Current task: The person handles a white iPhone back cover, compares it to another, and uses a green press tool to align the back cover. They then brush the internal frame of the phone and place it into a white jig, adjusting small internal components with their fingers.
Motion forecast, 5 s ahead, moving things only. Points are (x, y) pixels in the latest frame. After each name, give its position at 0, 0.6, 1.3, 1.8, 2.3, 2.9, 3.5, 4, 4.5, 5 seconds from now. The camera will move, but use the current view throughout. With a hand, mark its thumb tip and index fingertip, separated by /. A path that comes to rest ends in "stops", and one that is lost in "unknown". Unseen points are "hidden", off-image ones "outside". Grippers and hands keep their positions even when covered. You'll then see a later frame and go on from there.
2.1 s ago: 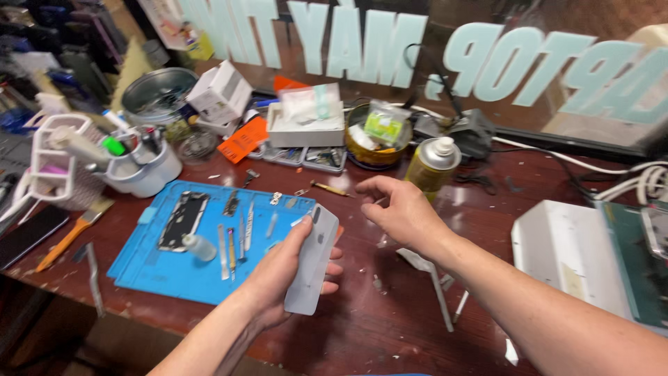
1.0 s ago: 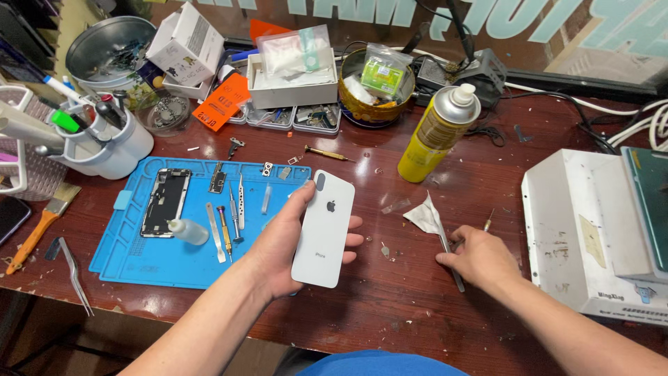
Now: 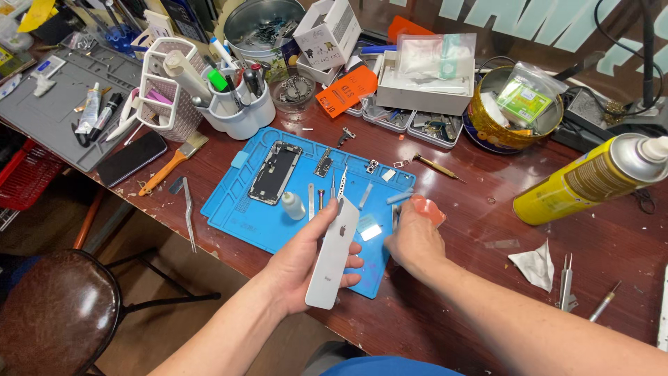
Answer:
white iPhone back cover: (333, 253) (493, 234) outside outside outside outside outside (510, 220) (488, 210) (523, 238)
white iPhone back cover: hidden hidden hidden hidden hidden hidden hidden (448, 232) (464, 273) (555, 263)
flat metal pry strip: (395, 219) outside outside outside outside outside outside (533, 269) (486, 302) (486, 302)
left hand: (329, 201)/(356, 227) (487, 157)/(531, 214) outside outside outside outside outside (482, 154)/(532, 170) (470, 151)/(498, 165) (533, 192)/(511, 188)
right hand: (395, 237)/(402, 212) outside outside outside outside outside outside (525, 267)/(539, 265) (516, 213)/(513, 195) (567, 232)/(514, 204)

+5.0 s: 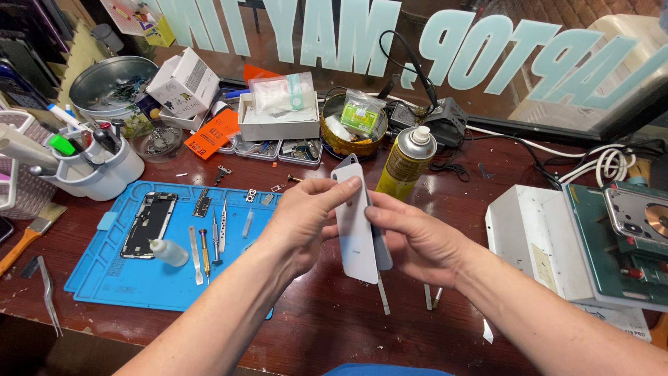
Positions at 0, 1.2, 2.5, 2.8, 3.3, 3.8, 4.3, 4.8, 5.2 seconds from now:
white iPhone back cover: (354, 222) (327, 218) (327, 272) (297, 267) (307, 269) stops
white iPhone back cover: (378, 235) (381, 201) (394, 243) (395, 253) (404, 240) (641, 225) (663, 231) stops
left hand: (351, 185)/(345, 185) (299, 213)/(311, 196) (308, 260)/(314, 252) (283, 255)/(285, 247) (372, 205)/(378, 203) (574, 214)/(559, 210) (597, 218)/(579, 220) (601, 229)/(590, 226) (603, 231)/(591, 229)
right hand: (370, 209)/(347, 198) (391, 196)/(373, 186) (410, 233)/(401, 228) (410, 242)/(403, 238) (417, 230)/(414, 215) (654, 269)/(654, 202) outside/(662, 211) outside/(654, 210) outside/(648, 215)

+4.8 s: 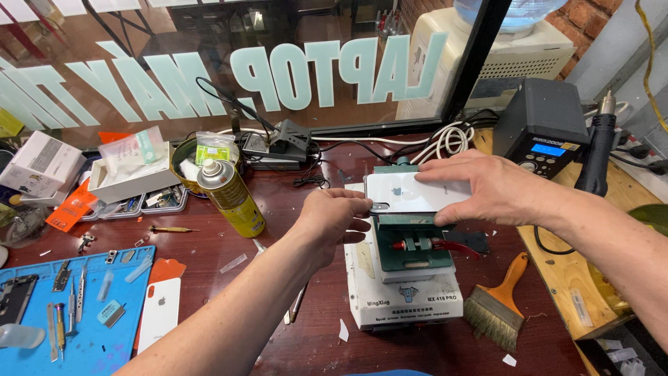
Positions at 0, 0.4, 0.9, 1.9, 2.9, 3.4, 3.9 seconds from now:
iPhone body frame: (417, 208) (417, 208) (417, 208) (417, 208) (424, 197) stops
left hand: (370, 204)/(369, 203) (371, 205)/(369, 205) (372, 203)/(371, 205) (373, 195)/(375, 200) (381, 187)/(371, 187) (384, 194)/(378, 185) (382, 194)/(376, 184)
right hand: (435, 227)/(417, 174) (435, 227)/(417, 179) (461, 183)/(464, 167) (464, 185)/(464, 196) (389, 167)/(429, 165) (393, 164)/(418, 167) (393, 164)/(412, 163)

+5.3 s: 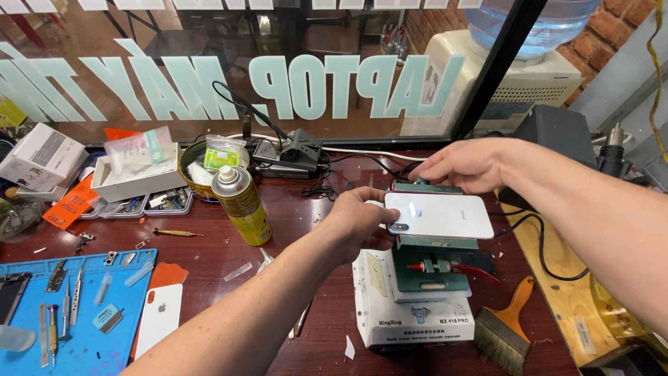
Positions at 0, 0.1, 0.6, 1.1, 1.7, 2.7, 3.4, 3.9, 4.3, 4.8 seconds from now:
white iPhone back cover: (438, 215) (444, 214) (444, 216) (425, 216) (376, 147) (410, 101) (411, 111) (411, 116) (394, 129) (413, 161)
iPhone body frame: (438, 217) (444, 216) (444, 218) (425, 218) (376, 151) (410, 104) (412, 114) (411, 119) (394, 132) (413, 164)
left hand: (399, 212)/(395, 203) (400, 213)/(395, 203) (401, 214)/(397, 202) (384, 211)/(381, 201) (306, 118)/(332, 123) (362, 120)/(391, 131) (385, 158)/(392, 158) (389, 165)/(390, 166) (370, 125)/(351, 104) (372, 146)/(387, 122)
right hand: (411, 173)/(407, 179) (410, 179)/(412, 180) (412, 175)/(414, 185) (420, 171)/(415, 165) (390, 195)/(415, 129) (464, 144)/(446, 133) (461, 147)/(446, 137) (451, 166)/(442, 145) (442, 176)/(431, 152) (448, 166)/(434, 169)

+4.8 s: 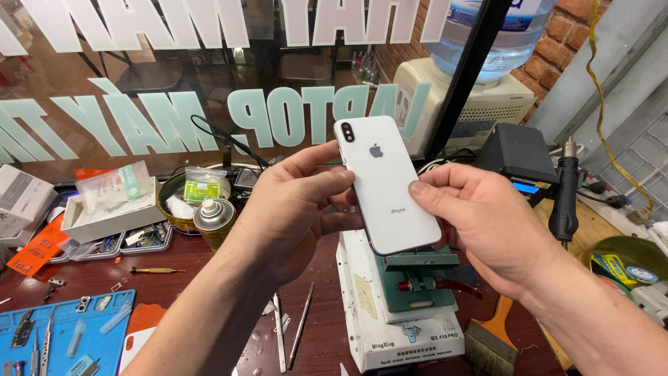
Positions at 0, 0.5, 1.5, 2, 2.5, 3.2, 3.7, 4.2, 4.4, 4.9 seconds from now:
white iPhone back cover: (387, 184) (388, 192) (390, 201) (386, 196) (361, 197) (354, 183) (361, 189) (375, 194) (375, 190) (372, 172)
iPhone body frame: (387, 186) (386, 193) (390, 202) (386, 196) (361, 198) (353, 185) (361, 191) (375, 197) (375, 194) (372, 175)
left hand: (348, 173)/(360, 149) (352, 173)/(359, 162) (326, 252)/(316, 236) (344, 154)/(353, 150) (328, 162)/(332, 147) (324, 150)/(324, 128) (308, 142)/(325, 125) (309, 175)/(328, 163) (313, 183)/(328, 173) (300, 151)/(321, 150)
right hand: (418, 186)/(407, 190) (414, 199)/(397, 205) (421, 209)/(404, 212) (411, 208)/(391, 219) (392, 201)/(373, 185) (368, 227)/(361, 184) (383, 231)/(399, 168) (439, 171)/(425, 191) (448, 162)/(427, 189) (444, 173)/(431, 182)

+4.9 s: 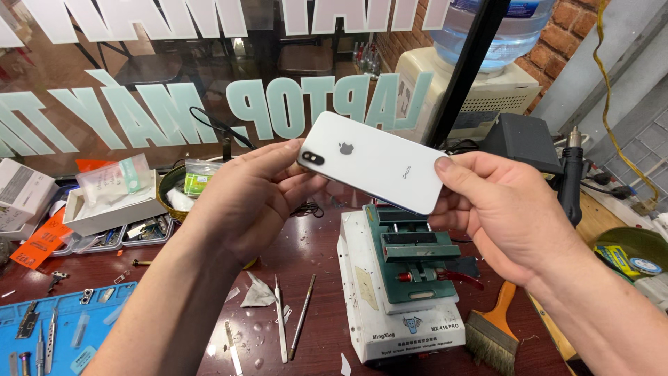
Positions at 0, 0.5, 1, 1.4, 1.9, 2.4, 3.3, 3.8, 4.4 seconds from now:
white iPhone back cover: (372, 162) (366, 165) (362, 165) (368, 171) (364, 173) (367, 179) (350, 185) (345, 182) (352, 200)
iPhone body frame: (372, 165) (366, 168) (362, 168) (368, 174) (364, 175) (367, 181) (354, 185) (347, 182) (354, 199)
left hand: (297, 140)/(320, 140) (300, 153)/(310, 146) (289, 147)/(309, 144) (292, 147)/(317, 143) (297, 146)/(309, 139) (351, 184)/(320, 152) (340, 183)/(324, 162) (342, 170)/(354, 159) (330, 171)/(371, 208)
right hand: (447, 163)/(432, 172) (422, 193)/(416, 181) (436, 181)/(412, 178) (428, 195)/(417, 184) (418, 205)/(412, 192) (417, 200)/(410, 201) (379, 228)/(393, 232) (365, 245)/(387, 249) (375, 220)/(375, 205)

